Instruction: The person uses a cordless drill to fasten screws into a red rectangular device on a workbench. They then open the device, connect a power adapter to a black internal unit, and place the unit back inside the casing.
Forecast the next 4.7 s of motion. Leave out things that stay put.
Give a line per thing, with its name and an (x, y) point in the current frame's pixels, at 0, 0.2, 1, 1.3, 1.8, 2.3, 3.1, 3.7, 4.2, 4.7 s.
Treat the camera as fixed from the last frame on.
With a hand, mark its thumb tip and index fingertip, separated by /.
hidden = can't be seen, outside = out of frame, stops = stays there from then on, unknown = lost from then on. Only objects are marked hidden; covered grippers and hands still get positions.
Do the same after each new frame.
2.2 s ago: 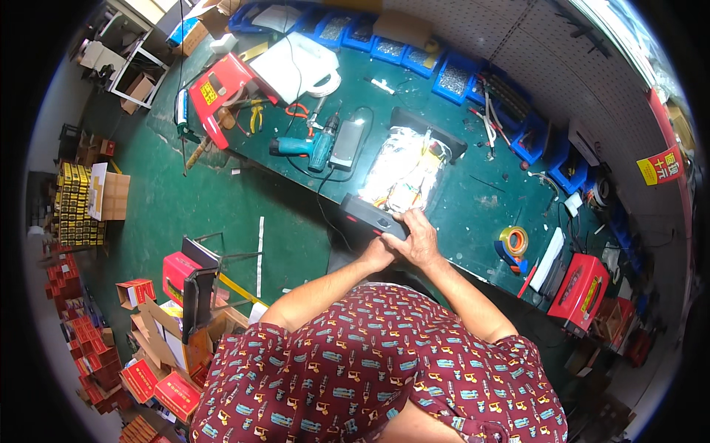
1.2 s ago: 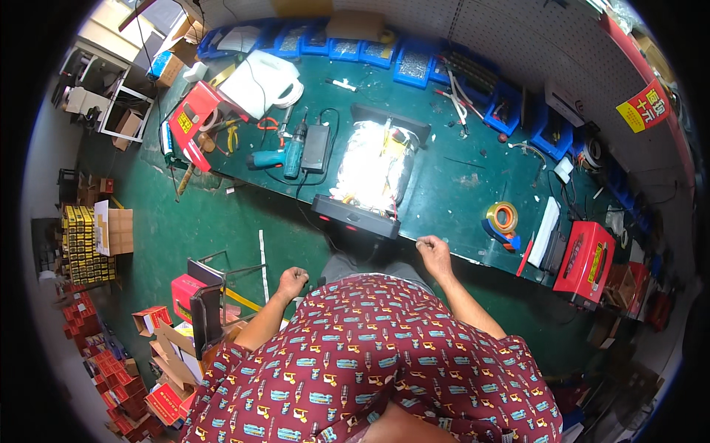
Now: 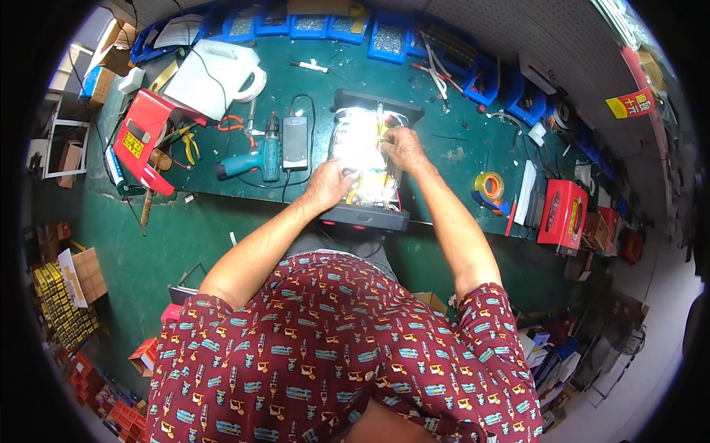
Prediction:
teal cordless drill: (259, 161) (259, 161) (259, 161) (259, 161) (259, 161) (259, 161) (263, 157) (448, 162) (455, 187) (461, 194)
left hand: (351, 178)/(352, 168) (346, 185)/(350, 177) (341, 197)/(345, 185) (341, 202)/(345, 195) (318, 187)/(321, 180) (282, 200)/(277, 180) (242, 173)/(247, 142) (424, 184)/(425, 144) (440, 194)/(446, 183) (415, 198)/(412, 190)
right hand: (383, 147)/(385, 142) (385, 147)/(387, 143) (389, 175)/(402, 165) (390, 176)/(401, 166) (392, 178)/(402, 168) (410, 210)/(413, 205) (415, 219)/(414, 215) (441, 233)/(440, 229) (464, 264)/(462, 262) (442, 237)/(439, 235)

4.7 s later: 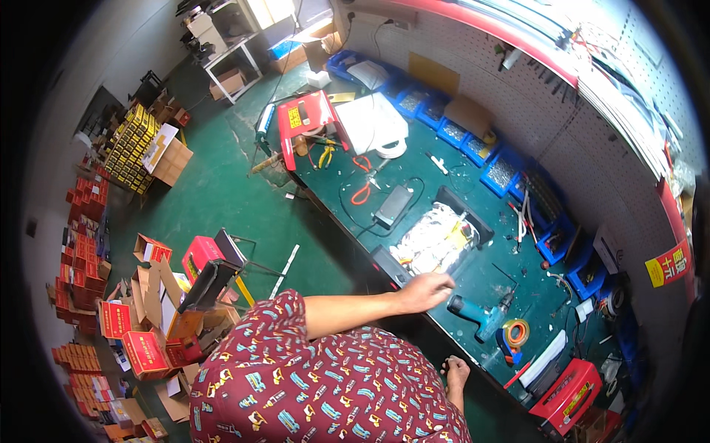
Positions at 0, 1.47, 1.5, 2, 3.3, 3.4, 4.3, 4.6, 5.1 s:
black open-topped battery unit with foil-wrapped interior: (434, 240) (432, 246) (434, 246) (439, 238) (451, 228) stops
left hand: (448, 293)/(450, 287) (372, 273)/(384, 254) (375, 273)/(387, 253) (385, 263)/(391, 250) (417, 223)/(419, 213) (418, 223)/(420, 213) (421, 222)/(414, 209) (423, 219)/(414, 209) (422, 221)/(420, 209)
right hand: (451, 359)/(449, 356) (419, 316)/(439, 303) (419, 313)/(439, 300) (430, 302)/(447, 290) (485, 249)/(487, 249) stops

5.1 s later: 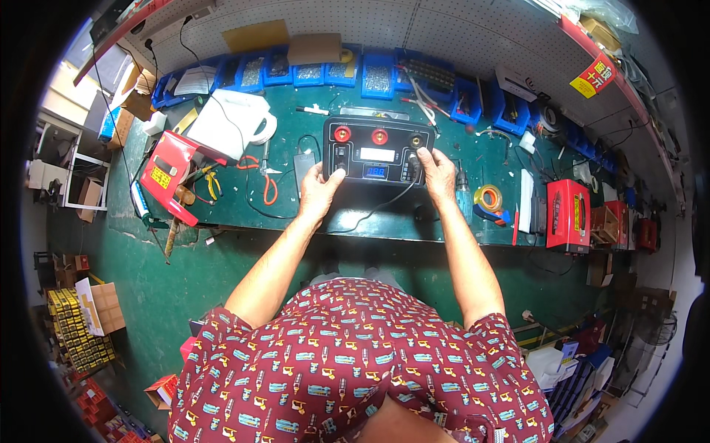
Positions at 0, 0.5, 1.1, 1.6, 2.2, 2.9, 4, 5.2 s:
black open-topped battery unit with foil-wrapped interior: (377, 157) (378, 157) (378, 157) (379, 158) (378, 158) (380, 165) (375, 175) (359, 188)
left hand: (344, 173)/(331, 163) (344, 173)/(331, 162) (344, 180)/(333, 163) (344, 182)/(332, 165) (344, 183)/(334, 165) (349, 184)/(331, 172) (343, 210)/(331, 193) (290, 230)/(294, 228)
right hand: (419, 150)/(419, 150) (419, 149)/(418, 150) (419, 150)/(419, 150) (419, 152)/(419, 151) (419, 153)/(419, 151) (420, 164)/(419, 164) (415, 192)/(414, 184) (405, 261)/(409, 248)

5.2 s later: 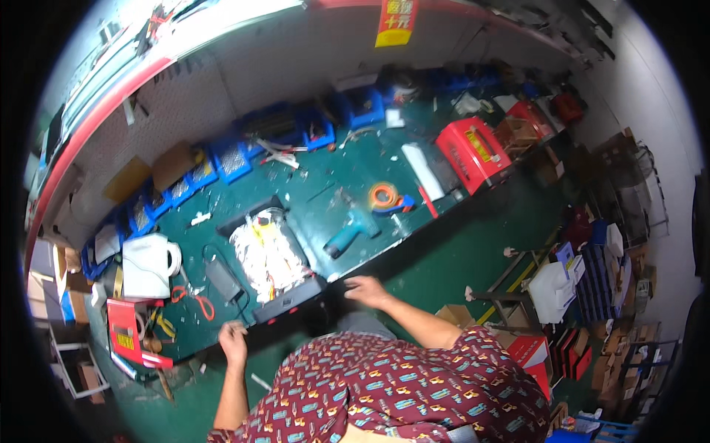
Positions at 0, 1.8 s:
left hand: (240, 328)/(242, 324) (511, 245)/(509, 243)
right hand: (348, 297)/(347, 283) (479, 307)/(478, 309)

